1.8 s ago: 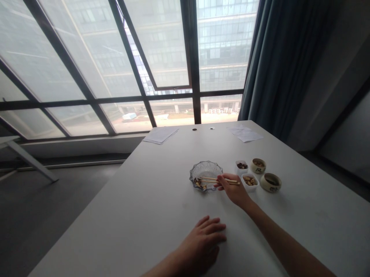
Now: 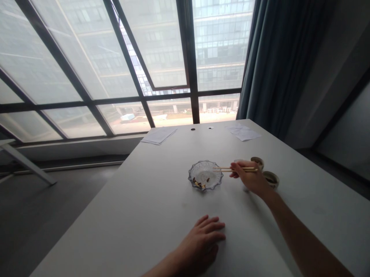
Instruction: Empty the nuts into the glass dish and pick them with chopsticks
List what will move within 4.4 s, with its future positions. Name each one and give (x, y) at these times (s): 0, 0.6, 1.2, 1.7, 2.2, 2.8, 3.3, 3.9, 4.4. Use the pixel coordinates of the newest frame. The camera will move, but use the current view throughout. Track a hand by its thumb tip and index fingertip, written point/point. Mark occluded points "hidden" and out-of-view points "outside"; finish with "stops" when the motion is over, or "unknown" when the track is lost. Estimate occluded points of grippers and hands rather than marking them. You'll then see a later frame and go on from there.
pair of wooden chopsticks: (235, 169) (225, 178) (246, 164) (258, 160) (221, 181) (243, 166) (271, 166) (223, 180) (241, 170)
small dark nut: (208, 180) (207, 179) (221, 158) hidden hidden hidden hidden hidden hidden
pale tan nut: hidden hidden hidden hidden (199, 184) (215, 165) (245, 176) hidden hidden
pale tan nut: hidden hidden hidden hidden hidden hidden hidden (204, 187) (215, 169)
right hand: (231, 163)/(232, 171) (222, 172)/(226, 184) (244, 156)/(247, 168) (254, 150)/(251, 158) (218, 172)/(217, 181) (241, 155)/(239, 165) (262, 155)/(263, 163) (219, 173)/(221, 183) (235, 161)/(234, 169)

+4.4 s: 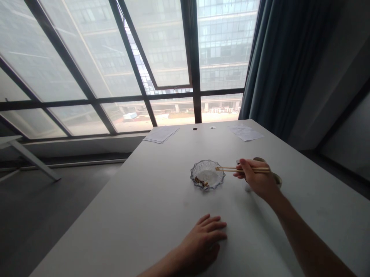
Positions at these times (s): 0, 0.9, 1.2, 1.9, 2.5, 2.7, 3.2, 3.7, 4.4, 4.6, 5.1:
pair of wooden chopsticks: (243, 169) (230, 174) (216, 169) (218, 168) (215, 173) (216, 172) (217, 168) (220, 165) (266, 161) (238, 161) (217, 174)
pale tan nut: hidden hidden hidden hidden hidden (204, 177) (204, 170) (206, 167) hidden hidden hidden
right hand: (238, 160)/(236, 168) (222, 162)/(225, 174) (209, 159)/(213, 169) (213, 160)/(216, 171) (208, 167)/(210, 177) (210, 169)/(213, 178) (212, 163)/(216, 172) (216, 158)/(221, 170) (254, 154)/(256, 162) (232, 155)/(233, 165) (211, 166)/(214, 177)

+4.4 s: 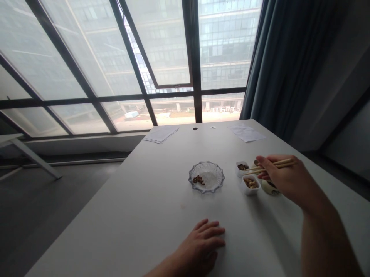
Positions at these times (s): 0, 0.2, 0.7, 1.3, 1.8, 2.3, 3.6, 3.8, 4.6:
pair of wooden chopsticks: (268, 166) (238, 165) (215, 177) (263, 155) (268, 155) (223, 172) (268, 156) (258, 158) (217, 174)
small dark nut: hidden hidden (201, 181) (233, 156) hidden hidden hidden hidden hidden
small dark nut: hidden hidden hidden (203, 185) (203, 185) (203, 185) (242, 160) (239, 162) hidden
right hand: (255, 158)/(256, 167) (231, 159)/(232, 169) (209, 169)/(212, 180) (258, 143)/(256, 153) (262, 144)/(261, 152) (218, 164)/(220, 173) (263, 144)/(262, 154) (254, 147)/(255, 156) (214, 164)/(214, 173)

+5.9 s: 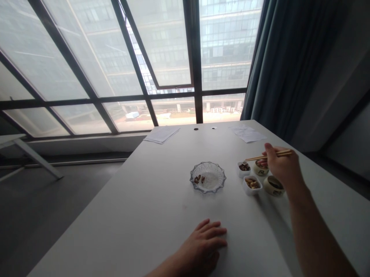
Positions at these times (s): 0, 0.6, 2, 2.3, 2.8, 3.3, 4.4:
pair of wooden chopsticks: (268, 156) (227, 168) (218, 176) (222, 173) (270, 156) (244, 164) (220, 174)
small dark nut: hidden hidden (201, 180) (202, 175) (244, 160) hidden hidden
right hand: (264, 143)/(263, 154) (224, 160)/(223, 169) (214, 167)/(215, 177) (219, 162)/(219, 172) (265, 146)/(264, 155) (236, 155)/(236, 163) (215, 166)/(216, 175)

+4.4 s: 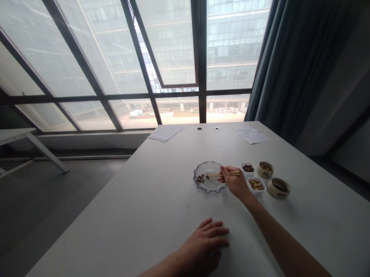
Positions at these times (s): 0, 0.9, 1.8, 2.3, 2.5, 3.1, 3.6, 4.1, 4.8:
pair of wooden chopsticks: (224, 174) (227, 172) (255, 160) (220, 177) (219, 178) (225, 175) (271, 159) (232, 168) (221, 176)
small dark nut: hidden hidden hidden hidden (203, 180) (207, 176) (247, 162) hidden hidden
right hand: (219, 166)/(220, 175) (224, 161)/(224, 171) (250, 150)/(249, 158) (217, 168)/(217, 177) (214, 171)/(215, 180) (221, 165)/(221, 176) (265, 149)/(264, 158) (229, 161)/(228, 168) (218, 168)/(218, 176)

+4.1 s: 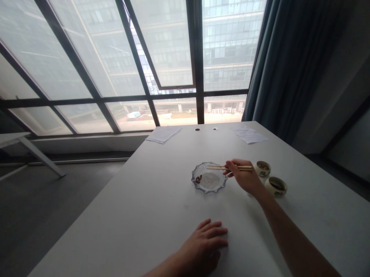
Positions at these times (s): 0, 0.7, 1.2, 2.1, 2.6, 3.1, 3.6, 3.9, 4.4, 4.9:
pair of wooden chopsticks: (230, 168) (219, 176) (221, 175) (259, 157) (218, 177) (217, 177) (270, 157) (270, 159) (246, 162) (216, 179)
small dark nut: hidden hidden hidden hidden hidden (199, 178) (237, 153) (246, 161) hidden hidden
right hand: (226, 161)/(225, 168) (216, 168)/(217, 177) (219, 165)/(218, 175) (254, 148)/(253, 156) (215, 169)/(214, 177) (216, 168)/(214, 178) (266, 144)/(262, 154) (263, 148)/(263, 157) (241, 153)/(239, 160) (212, 171)/(211, 180)

